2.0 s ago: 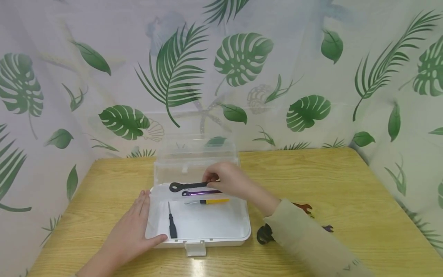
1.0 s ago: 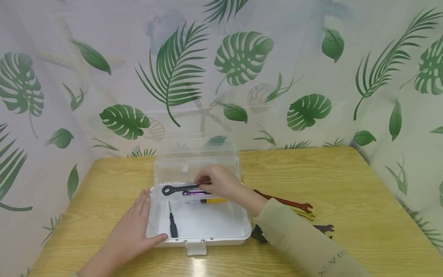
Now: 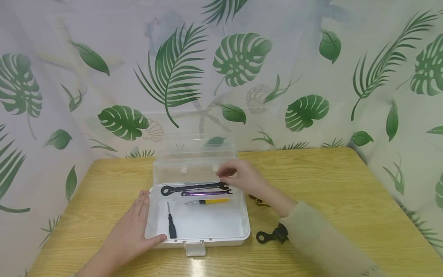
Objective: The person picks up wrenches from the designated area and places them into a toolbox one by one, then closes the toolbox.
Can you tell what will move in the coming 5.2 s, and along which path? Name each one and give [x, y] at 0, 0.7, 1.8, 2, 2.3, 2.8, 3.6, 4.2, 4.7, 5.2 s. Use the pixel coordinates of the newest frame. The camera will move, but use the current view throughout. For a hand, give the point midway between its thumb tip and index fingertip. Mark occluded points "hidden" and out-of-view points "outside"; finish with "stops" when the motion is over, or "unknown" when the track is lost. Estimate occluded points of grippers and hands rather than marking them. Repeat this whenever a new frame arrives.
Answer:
red wrench: [253, 197] [253, 197] [253, 197] [253, 197] [253, 197] [279, 200] [279, 199] [278, 197] [279, 184] [271, 172]
right hand: [226, 175] [255, 170] [284, 184] [285, 187] [286, 192] [284, 197] [284, 198] [284, 195] [285, 183] [279, 172]

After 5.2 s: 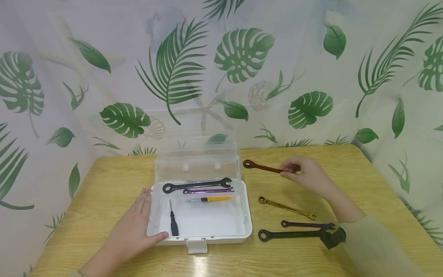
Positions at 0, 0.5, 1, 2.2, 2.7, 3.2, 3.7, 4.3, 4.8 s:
red wrench: [273, 170] [252, 167] [232, 166] [200, 181] [199, 182] [203, 176] stops
right hand: [281, 170] [265, 167] [246, 166] [216, 177] [214, 179] [215, 174] [222, 172] [237, 168] [256, 167]

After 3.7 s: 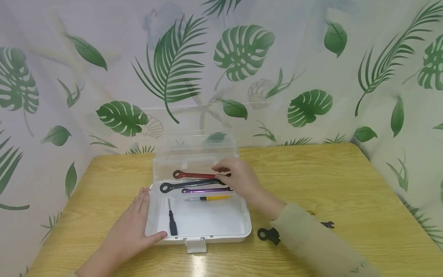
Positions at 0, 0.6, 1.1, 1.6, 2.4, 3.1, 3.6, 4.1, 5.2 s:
gold wrench: [311, 212] [311, 212] [311, 212] [311, 212] [311, 212] [311, 212] [286, 207] stops
right hand: [222, 171] [237, 167] [255, 166] [274, 168] [288, 183] [288, 194] [288, 198] [286, 202] [288, 202]

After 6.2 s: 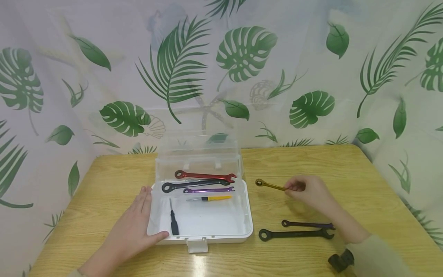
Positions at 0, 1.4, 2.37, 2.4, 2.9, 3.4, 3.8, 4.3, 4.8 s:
gold wrench: [282, 189] [244, 169] [215, 176] [213, 176] [204, 180] stops
right hand: [286, 186] [254, 170] [228, 174] [227, 174] [216, 178] [214, 177] [213, 177] [214, 175] [222, 173]

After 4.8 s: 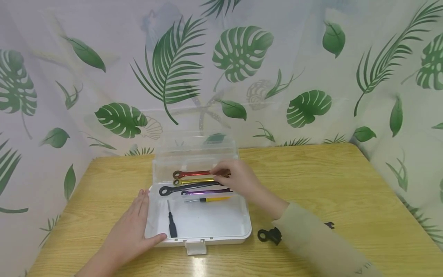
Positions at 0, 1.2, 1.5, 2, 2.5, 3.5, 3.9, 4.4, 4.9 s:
small purple wrench: [329, 225] [329, 225] [329, 225] [329, 225] [329, 225] [329, 225] [329, 225] [306, 224] [306, 222]
right hand: [220, 174] [261, 173] [272, 178] [287, 184] [298, 190] [303, 210] [302, 214] stops

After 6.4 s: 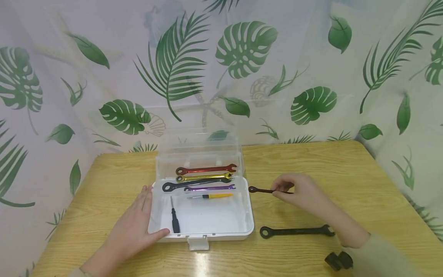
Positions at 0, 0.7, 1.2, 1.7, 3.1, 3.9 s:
small purple wrench: [273, 192] [247, 182] [233, 178] [218, 180] [201, 183] [205, 184]
right hand: [275, 189] [255, 180] [239, 175] [226, 177] [213, 180] [219, 177]

